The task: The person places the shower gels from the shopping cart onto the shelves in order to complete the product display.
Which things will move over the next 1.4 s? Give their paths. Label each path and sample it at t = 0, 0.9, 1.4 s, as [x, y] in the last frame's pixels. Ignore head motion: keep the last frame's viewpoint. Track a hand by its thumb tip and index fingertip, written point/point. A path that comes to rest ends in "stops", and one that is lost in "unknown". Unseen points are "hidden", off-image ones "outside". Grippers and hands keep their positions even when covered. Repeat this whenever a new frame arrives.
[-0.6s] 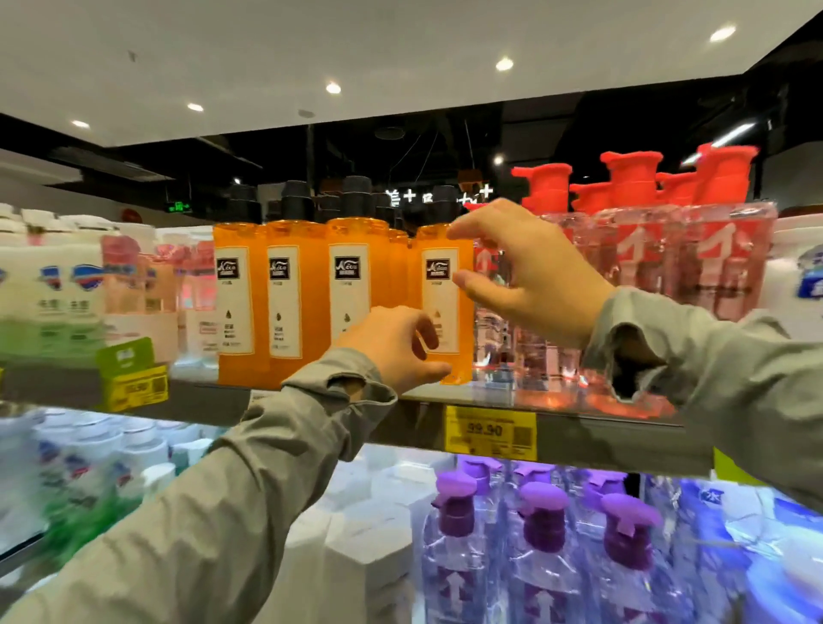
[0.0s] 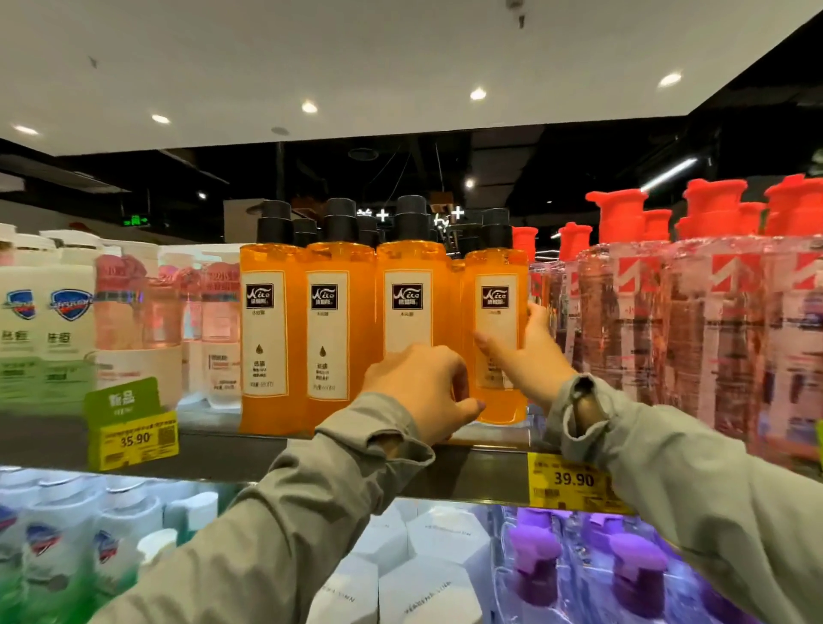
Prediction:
left hand: [491, 394]/[468, 394] [490, 408]/[476, 409] [520, 404]/[478, 413]
right hand: [475, 330]/[520, 296] [481, 342]/[509, 298] [507, 344]/[515, 286]

